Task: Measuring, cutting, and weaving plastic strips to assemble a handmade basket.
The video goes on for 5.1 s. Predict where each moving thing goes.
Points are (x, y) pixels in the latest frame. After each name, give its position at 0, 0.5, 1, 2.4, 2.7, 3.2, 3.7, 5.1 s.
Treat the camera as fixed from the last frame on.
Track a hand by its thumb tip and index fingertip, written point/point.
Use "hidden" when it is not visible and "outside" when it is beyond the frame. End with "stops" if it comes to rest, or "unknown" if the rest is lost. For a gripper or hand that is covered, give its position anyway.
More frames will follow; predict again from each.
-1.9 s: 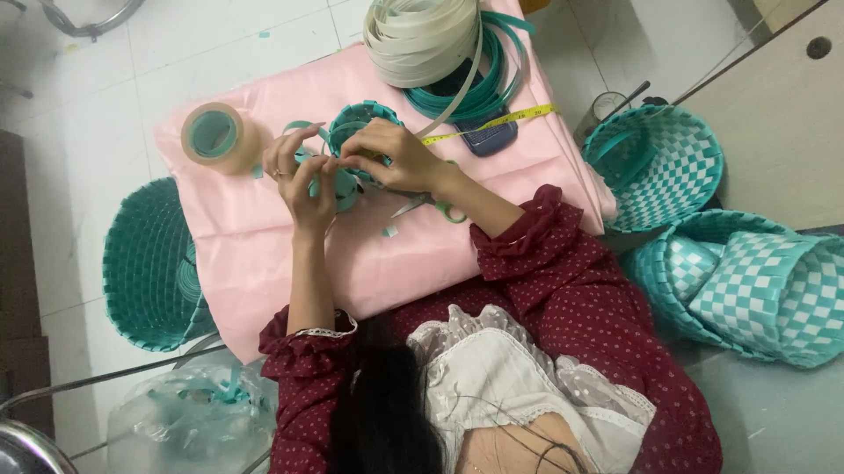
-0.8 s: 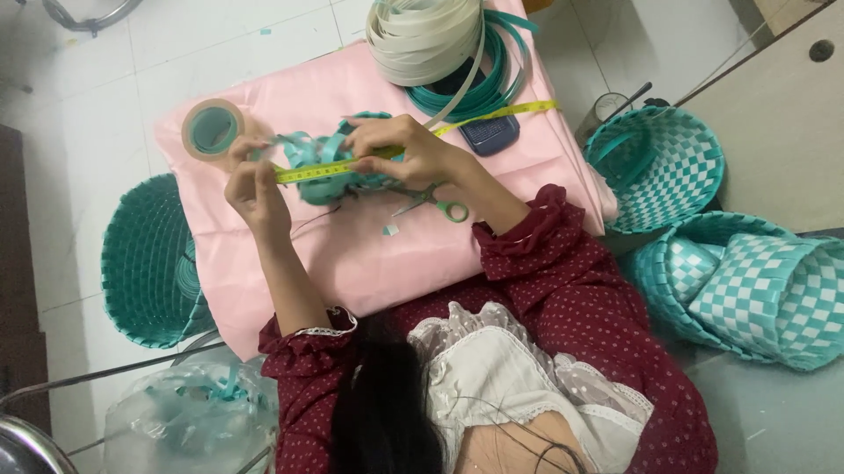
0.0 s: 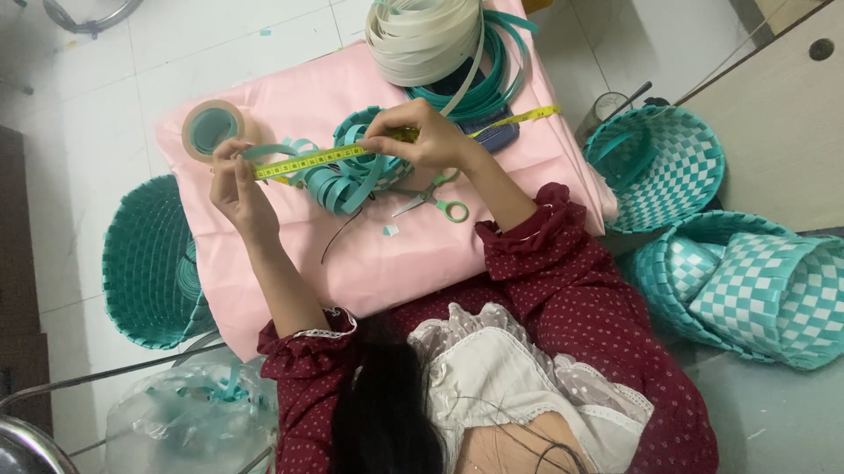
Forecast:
yellow measuring tape: (314, 161) (324, 154) (384, 154) (349, 252) (349, 250) (354, 246) (357, 260) (360, 247)
long curled teal plastic strip: (336, 180) (340, 179) (349, 181) (356, 216) (355, 216) (350, 218) (350, 221) (360, 219)
left hand: (241, 160)/(261, 172) (270, 146)/(279, 141) (339, 154)/(342, 156) (285, 270)/(292, 275) (280, 267)/(290, 274) (316, 263)/(312, 238) (340, 259)/(344, 270) (322, 250)/(342, 239)
right hand: (365, 143)/(364, 152) (367, 139)/(362, 147) (351, 157)/(347, 167) (400, 225)/(396, 229) (397, 221)/(393, 230) (374, 230)/(367, 238) (378, 247)/(372, 253) (390, 226)/(383, 236)

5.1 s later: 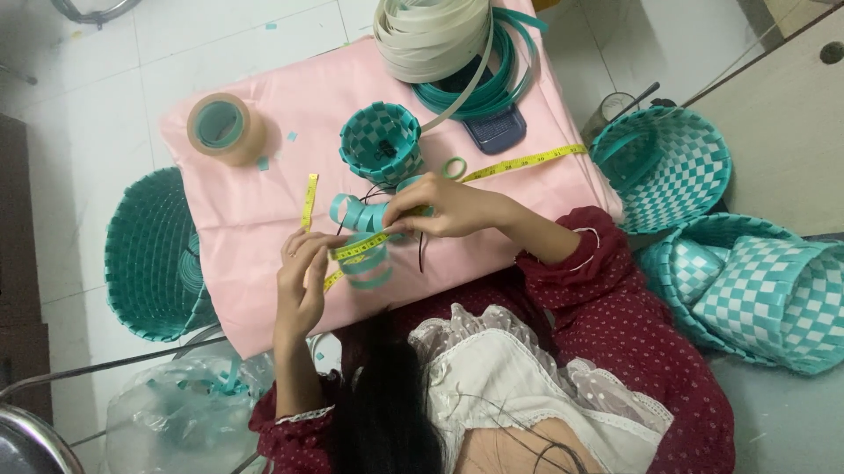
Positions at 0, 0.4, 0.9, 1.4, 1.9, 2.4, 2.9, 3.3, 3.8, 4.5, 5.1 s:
yellow measuring tape: (361, 245) (379, 245) (401, 233) (400, 235) (400, 232) (397, 233) (398, 234) (400, 236) (400, 233) (443, 200) (446, 203)
green-handled scissors: (451, 172) (451, 172) (451, 172) (441, 198) (476, 246) (428, 289) (416, 283) stops
left hand: (323, 248)/(344, 237) (370, 242)/(376, 246) (370, 242)/(380, 249) (374, 242)/(385, 252) (367, 241)/(380, 251) (366, 240)/(378, 249) (370, 241)/(382, 253) (373, 243)/(384, 255) (372, 240)/(383, 256) (374, 246)/(389, 255) (373, 244)/(384, 263)
right hand: (392, 225)/(385, 234) (392, 232)/(384, 241) (435, 254)/(437, 250) (449, 210)/(465, 204) (501, 262)/(485, 238) (433, 318)/(420, 294) (414, 304)/(409, 289) (414, 305)/(404, 289) (413, 307)/(406, 289) stops

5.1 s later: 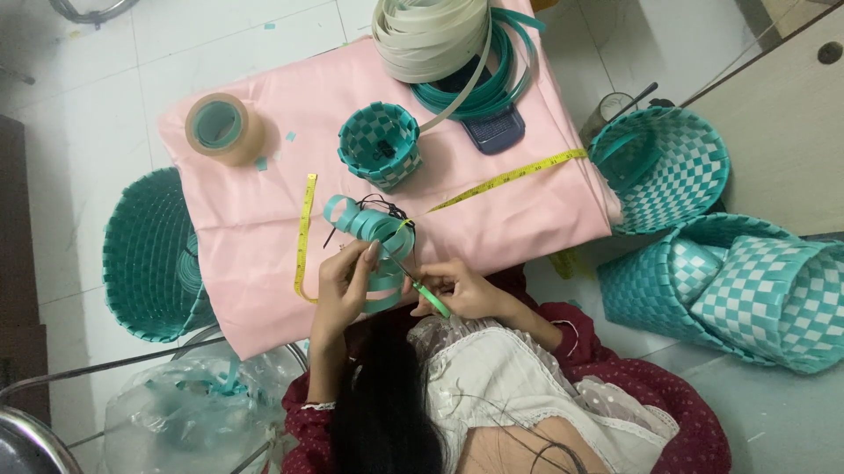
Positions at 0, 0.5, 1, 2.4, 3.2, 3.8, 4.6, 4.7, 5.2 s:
yellow measuring tape: (446, 204) (446, 202) (442, 199) (447, 204) (451, 205) (463, 222) (394, 233) (395, 233) (388, 237)
green-handled scissors: (417, 284) (417, 285) (417, 282) (417, 277) (419, 276) (424, 267) (488, 194) stops
short curled teal strip piece: hidden hidden hidden hidden hidden (392, 287) (357, 269) (353, 272) (322, 298)
left hand: (373, 245)/(383, 264) (371, 246)/(383, 262) (370, 244)/(384, 260) (380, 248)/(392, 266) (386, 251)/(396, 267) (386, 252)/(397, 263) (353, 277)/(338, 244) (338, 277)/(326, 246) (275, 299)/(296, 251)
right hand: (415, 309)/(410, 294) (414, 306)/(411, 298) (417, 303)/(404, 281) (418, 298)/(404, 277) (419, 301)/(407, 280) (427, 296)/(417, 277) (473, 209)/(472, 191) stops

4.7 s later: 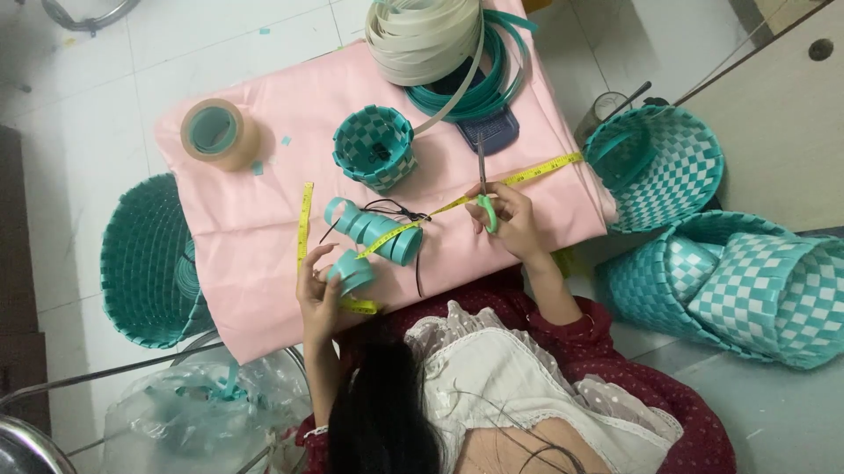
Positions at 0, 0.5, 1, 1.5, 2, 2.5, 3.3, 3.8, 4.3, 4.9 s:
yellow measuring tape: (392, 233) (385, 237) (380, 224) (374, 260) (368, 241) (361, 240) (382, 230) stops
short curled teal strip piece: (351, 273) (320, 298) (329, 279) (269, 336) (243, 321) (222, 310) (308, 261) (285, 259) (262, 268) (255, 270)
left hand: (335, 278)/(324, 247) (273, 300)/(294, 252) (322, 299)/(297, 243) (269, 352)/(245, 319) (229, 331)/(206, 315) (235, 326)/(179, 310) (328, 277)/(302, 250) (305, 274)/(289, 265) (286, 281)/(264, 275) (277, 285)/(262, 284)

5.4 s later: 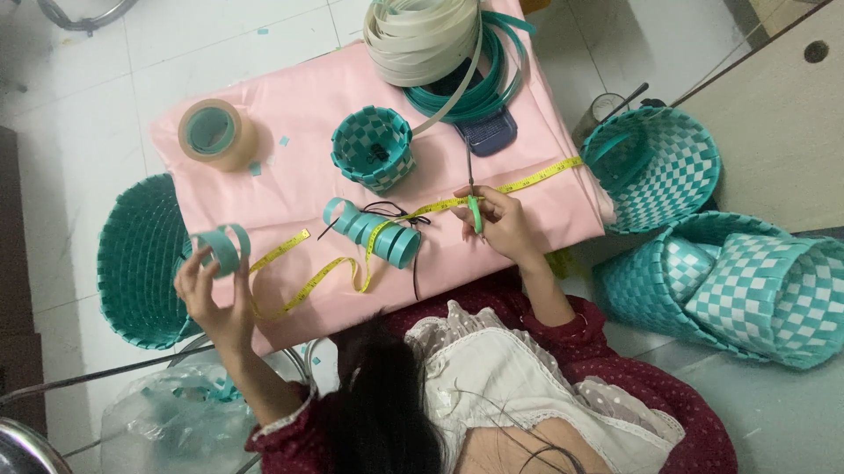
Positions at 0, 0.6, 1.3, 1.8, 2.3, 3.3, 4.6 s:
yellow measuring tape: (380, 230) (380, 230) (380, 230) (380, 230) (378, 228) (362, 218) (362, 218)
green-handled scissors: (472, 195) (472, 195) (471, 194) (470, 162) (464, 144) (466, 177) (467, 175)
long curled teal plastic strip: (374, 232) (374, 232) (374, 232) (374, 232) (374, 232) (356, 237) (357, 236)
short curled teal strip piece: (222, 249) (205, 124) stops
left hand: (244, 260)/(229, 260) (209, 148)/(194, 124) (269, 190)/(241, 154) (343, 264)/(340, 235) (325, 263)/(307, 239) (322, 270)/(314, 256) (337, 270)/(341, 255)
right hand: (456, 211)/(455, 194) (457, 214)/(456, 195) (456, 212)/(455, 194) (459, 180)/(470, 147) (466, 169)/(469, 132) (467, 164)/(470, 155) (367, 265)/(354, 233)

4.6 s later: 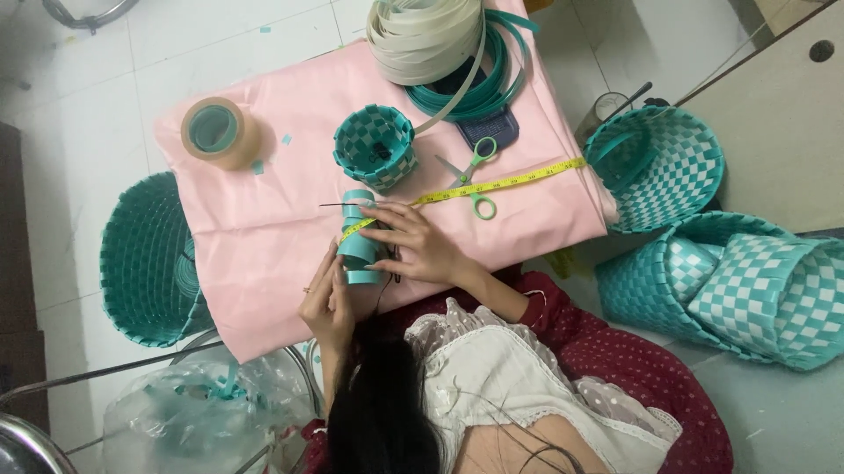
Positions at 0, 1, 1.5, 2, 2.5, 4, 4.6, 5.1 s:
long curled teal plastic strip: (359, 237) (355, 245) (352, 249) (348, 239) (356, 239) (380, 247) (366, 247) (349, 240)
left hand: (339, 271)/(343, 256) (350, 277)/(304, 254) (331, 288)/(306, 258) (319, 283)/(258, 271) (214, 309)/(171, 311) (367, 252)/(366, 232) (312, 251)/(315, 245) (267, 266)/(267, 252)
right hand: (369, 267)/(356, 234) (374, 266)/(364, 234) (371, 273)/(358, 243) (373, 252)/(381, 244) (376, 245)/(387, 241) (387, 240)/(387, 236) (402, 244)/(393, 234) (452, 212)/(442, 206)

